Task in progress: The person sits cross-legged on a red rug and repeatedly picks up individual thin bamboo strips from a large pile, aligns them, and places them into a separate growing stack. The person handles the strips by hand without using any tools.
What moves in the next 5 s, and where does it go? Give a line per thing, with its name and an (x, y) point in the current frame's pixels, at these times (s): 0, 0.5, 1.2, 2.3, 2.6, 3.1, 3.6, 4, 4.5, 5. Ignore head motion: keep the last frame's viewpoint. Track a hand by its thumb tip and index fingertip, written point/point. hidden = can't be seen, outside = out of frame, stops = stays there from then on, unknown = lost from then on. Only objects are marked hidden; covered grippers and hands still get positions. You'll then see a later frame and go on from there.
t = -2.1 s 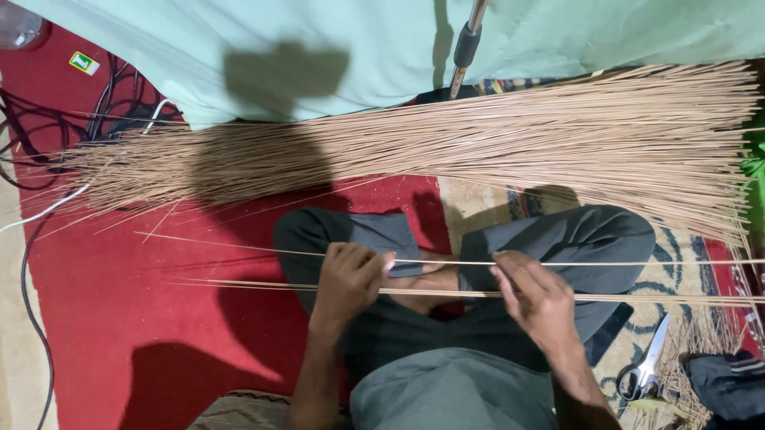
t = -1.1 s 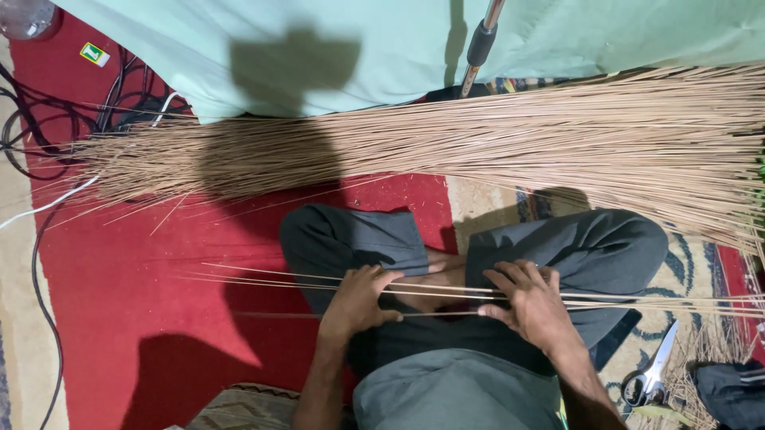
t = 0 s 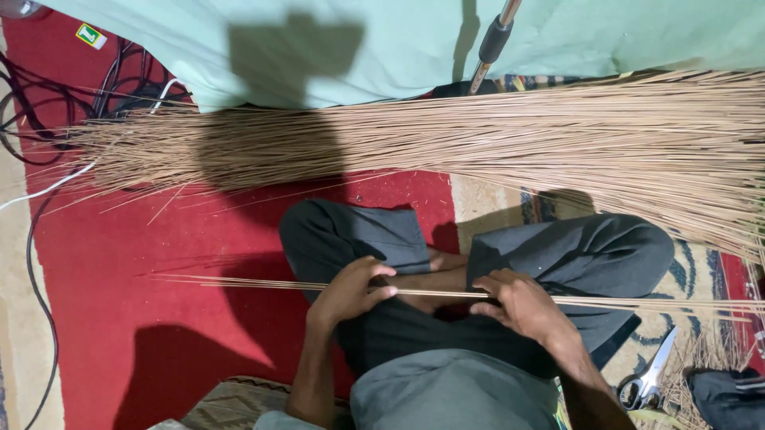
thin bamboo strip: hidden hidden hidden (430, 189) (426, 229) (439, 231) (438, 248) (440, 240) (424, 240) (386, 251)
left hand: (395, 293)/(395, 278) (399, 143)/(403, 129) (386, 141)/(389, 128) (356, 210)/(367, 194) (350, 244)/(359, 227) (358, 249)/(369, 237) (397, 251)/(414, 244) (348, 244)/(351, 239) (355, 249)/(363, 242) (401, 252)/(403, 250)
right hand: (472, 308)/(479, 299) (474, 145)/(473, 135) (515, 122)/(508, 118) (486, 188)/(480, 168) (456, 226)/(449, 222) (473, 226)/(467, 223) (454, 255)/(447, 241) (503, 225)/(503, 225) (513, 228)/(508, 226) (473, 250)/(467, 241)

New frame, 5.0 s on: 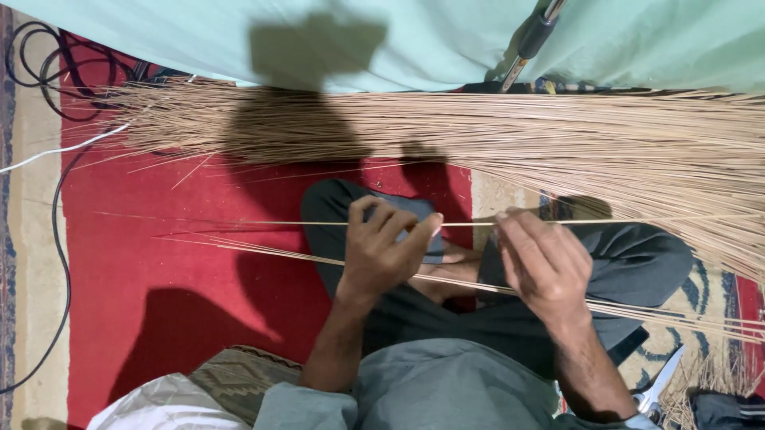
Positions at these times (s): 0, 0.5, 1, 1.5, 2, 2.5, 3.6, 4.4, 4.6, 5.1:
thin bamboo strip: (418, 223) (357, 233) (351, 214) (386, 225) (460, 237) (484, 242) (509, 257) hidden hidden hidden
left hand: (435, 224)/(436, 223) (448, 227)/(458, 222) (388, 226)/(387, 205) (445, 233)/(445, 220) (448, 235)/(447, 235) (433, 237)/(432, 236) (381, 241)/(385, 236) (368, 263)/(365, 264) (382, 253)/(380, 239) (410, 133)/(417, 118)
right hand: (503, 231)/(497, 222) (489, 232)/(483, 227) (546, 226)/(540, 224) (530, 236)/(523, 236) (513, 250)/(509, 244) (520, 255)/(525, 247) (528, 271)/(527, 266) (470, 283)/(472, 284) (475, 274)/(479, 271) (488, 140)/(488, 133)

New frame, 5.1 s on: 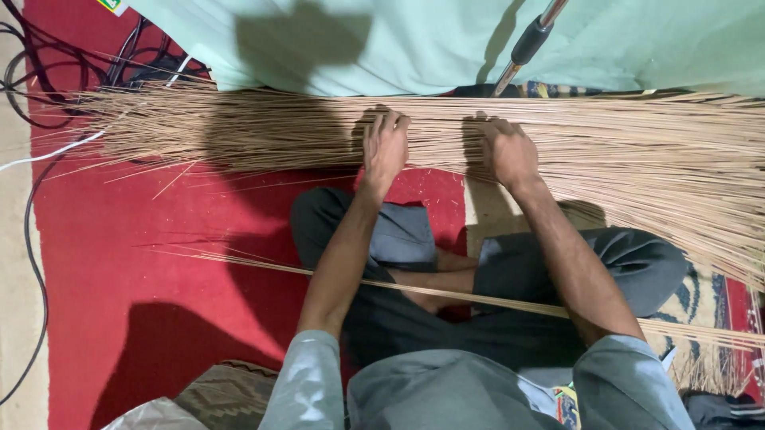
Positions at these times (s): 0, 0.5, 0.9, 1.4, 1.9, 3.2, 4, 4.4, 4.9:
thin bamboo strip: hidden hidden hidden (439, 118) (403, 255) (453, 244) (432, 248) (410, 255) (379, 261)
left hand: (401, 137)/(408, 122) (405, 134)/(409, 126) (403, 133)/(406, 125) (362, 145)/(362, 126) (373, 266)/(391, 243) (364, 239)/(380, 237) (392, 252)/(400, 241) (421, 260)/(424, 257) (448, 269)/(454, 259)
right hand: (481, 144)/(481, 137) (509, 133)/(511, 130) (515, 134)/(510, 132) (592, 104)/(587, 101) (496, 256)/(493, 242) (546, 239)/(554, 236) (549, 252)/(541, 252) (527, 268)/(521, 257) (499, 270)/(489, 261)

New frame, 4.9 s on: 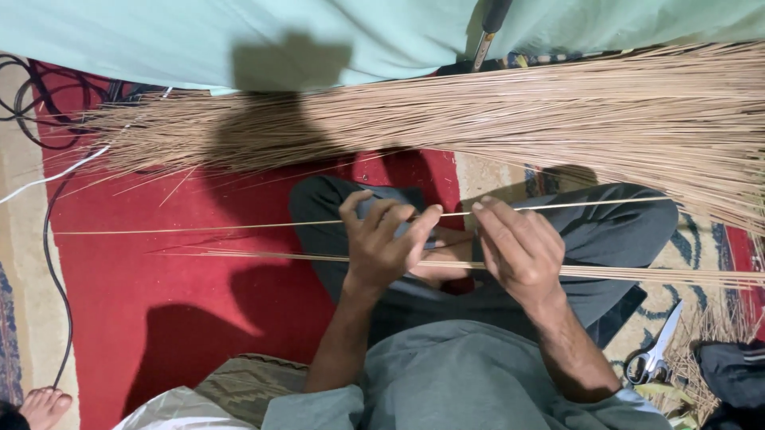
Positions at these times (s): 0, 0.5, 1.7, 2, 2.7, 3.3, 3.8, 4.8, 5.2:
thin bamboo strip: (371, 220) (348, 202) (435, 216) (456, 234) (462, 242) hidden hidden hidden hidden
left hand: (435, 220)/(439, 210) (358, 203)/(359, 187) (390, 214)/(392, 203) (422, 233)/(419, 235) (422, 243)/(425, 233) (375, 262)/(377, 255) (390, 217)/(394, 214) (387, 116)/(390, 104) (363, 109)/(368, 101)
right hand: (483, 217)/(473, 209) (542, 202)/(532, 200) (537, 223)/(535, 218) (487, 244)/(483, 236) (489, 251)/(481, 247) (474, 269)/(474, 267) (467, 218)/(474, 219) (522, 100)/(511, 95) (542, 82)/(537, 79)

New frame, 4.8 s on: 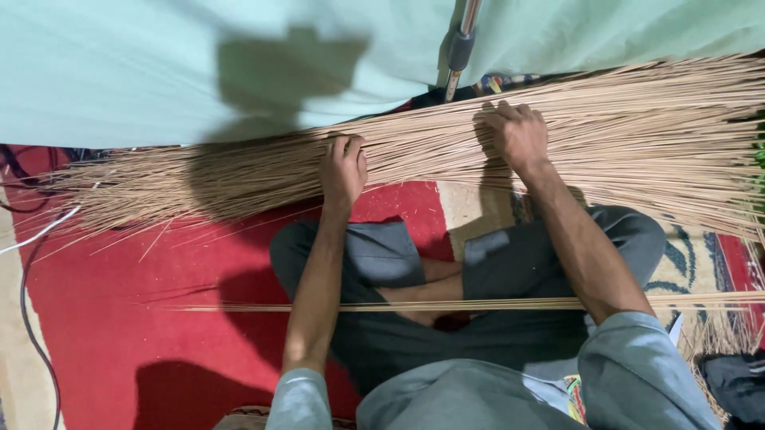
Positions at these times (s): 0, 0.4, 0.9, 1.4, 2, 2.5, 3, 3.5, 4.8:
thin bamboo strip: hidden (360, 147) (287, 293) (296, 303) (366, 261) (370, 264) (357, 275) (323, 288) (370, 279)
left hand: (362, 155)/(364, 143) (332, 164)/(336, 155) (351, 288)/(370, 271) (319, 307)/(341, 288) (333, 270)/(349, 259) (377, 267)/(383, 260) (402, 273)/(403, 265) (399, 283)/(403, 267) (355, 281)/(366, 272)
right hand: (498, 127)/(487, 122) (514, 117)/(509, 115) (433, 266)/(420, 256) (441, 269)/(434, 257) (497, 241)/(490, 236) (461, 255)/(452, 251) (441, 265)/(436, 262) (442, 272)/(435, 269) (485, 285)/(482, 278)

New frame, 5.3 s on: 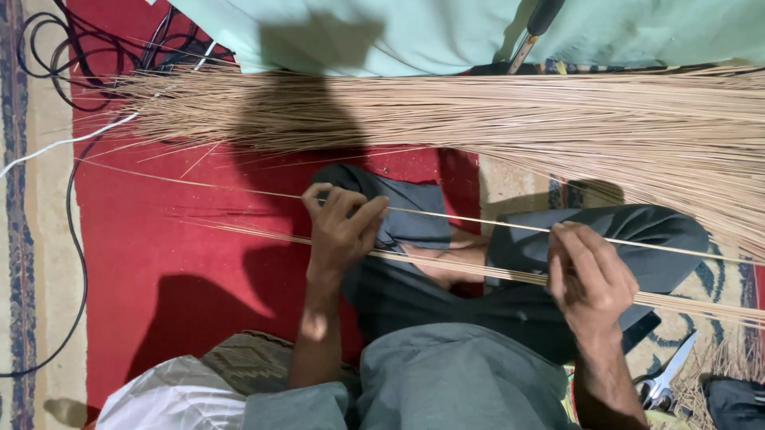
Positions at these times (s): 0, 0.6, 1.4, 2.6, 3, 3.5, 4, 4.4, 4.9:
thin bamboo strip: (430, 214) (478, 228) (486, 258) hidden hidden hidden hidden hidden hidden
thin bamboo strip: hidden hidden hidden hidden hidden hidden (458, 93) (434, 148) (421, 203)
left hand: (384, 207)/(389, 199) (395, 211)/(391, 211) (368, 242)/(369, 242) (424, 129)/(426, 124) (430, 129)/(433, 123) (431, 121)/(431, 119) (420, 102)/(421, 93) (345, 153)/(345, 147) (322, 205)/(336, 189)
right hand: (556, 239)/(557, 233) (548, 252)/(553, 239) (510, 269)/(514, 265) (491, 148)/(485, 137) (496, 127)/(493, 123) (507, 122)/(502, 122) (528, 100)/(523, 99) (590, 133)/(589, 134) (487, 201)/(479, 197)

